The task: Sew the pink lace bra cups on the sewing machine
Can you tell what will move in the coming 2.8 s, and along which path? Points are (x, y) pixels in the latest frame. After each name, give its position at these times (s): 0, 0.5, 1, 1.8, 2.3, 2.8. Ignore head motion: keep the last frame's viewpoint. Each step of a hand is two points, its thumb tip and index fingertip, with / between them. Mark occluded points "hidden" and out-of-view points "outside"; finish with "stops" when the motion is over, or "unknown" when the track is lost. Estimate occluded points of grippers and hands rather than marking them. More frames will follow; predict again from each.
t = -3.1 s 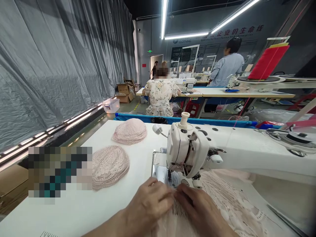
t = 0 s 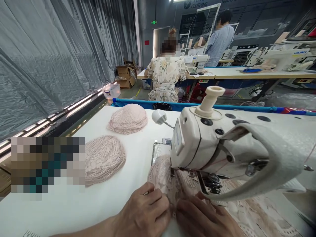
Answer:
pink lace bra cup: (167, 181) (167, 180) (165, 169) (163, 164) (162, 163) (162, 156)
left hand: (169, 206)/(166, 212) (171, 202)/(166, 210) (172, 193)/(171, 196) (166, 188)/(170, 185) (162, 188)/(163, 187) (157, 174)/(164, 172)

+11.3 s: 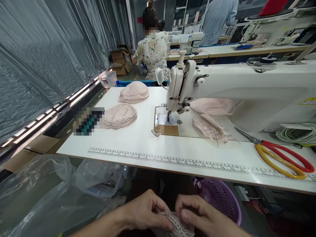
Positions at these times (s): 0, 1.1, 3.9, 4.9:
pink lace bra cup: (209, 128) (209, 128) (168, 212) (156, 205)
left hand: (178, 230)/(174, 231) (171, 214)/(170, 221) (172, 197)/(170, 202) (161, 208)/(163, 203)
right hand: (177, 214)/(183, 223) outside unknown

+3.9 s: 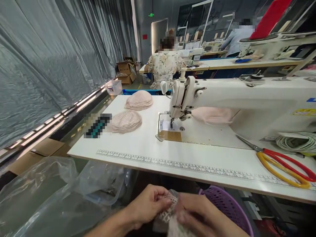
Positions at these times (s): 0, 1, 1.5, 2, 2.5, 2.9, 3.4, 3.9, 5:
pink lace bra cup: (173, 214) (161, 206) (168, 209) (162, 207) (157, 205) (157, 205) (159, 206) (161, 214) (155, 216)
left hand: (177, 198)/(175, 206) (166, 212)/(168, 208) (169, 223)/(171, 212) (169, 205)/(166, 212) (161, 208)/(156, 213) (156, 210)/(151, 218) (156, 201)/(148, 214) (157, 221)/(153, 223) (153, 225)/(151, 225)

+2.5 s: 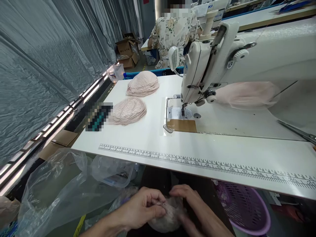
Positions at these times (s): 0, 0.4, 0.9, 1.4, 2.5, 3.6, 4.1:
pink lace bra cup: (167, 215) (166, 210) (168, 214) (171, 225) (166, 223) (168, 224) (173, 231)
left hand: (172, 213)/(166, 213) (165, 212)/(161, 217) (166, 206)/(157, 214) (168, 229)/(163, 226) (163, 233)/(161, 226) (161, 233)/(161, 223) outside/(160, 230)
right hand: (183, 216)/(172, 194) (185, 204)/(169, 190) (178, 235)/(177, 224) (175, 224)/(181, 236) (179, 233)/outside outside/(179, 230) outside/(180, 235)

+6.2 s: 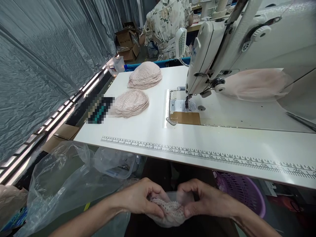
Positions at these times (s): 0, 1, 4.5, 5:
pink lace bra cup: (169, 210) (181, 208) (133, 122) (133, 122)
left hand: (168, 222)/(171, 208) (166, 214)/(167, 203) unknown
right hand: (182, 217)/(183, 212) (185, 206)/(191, 213) unknown

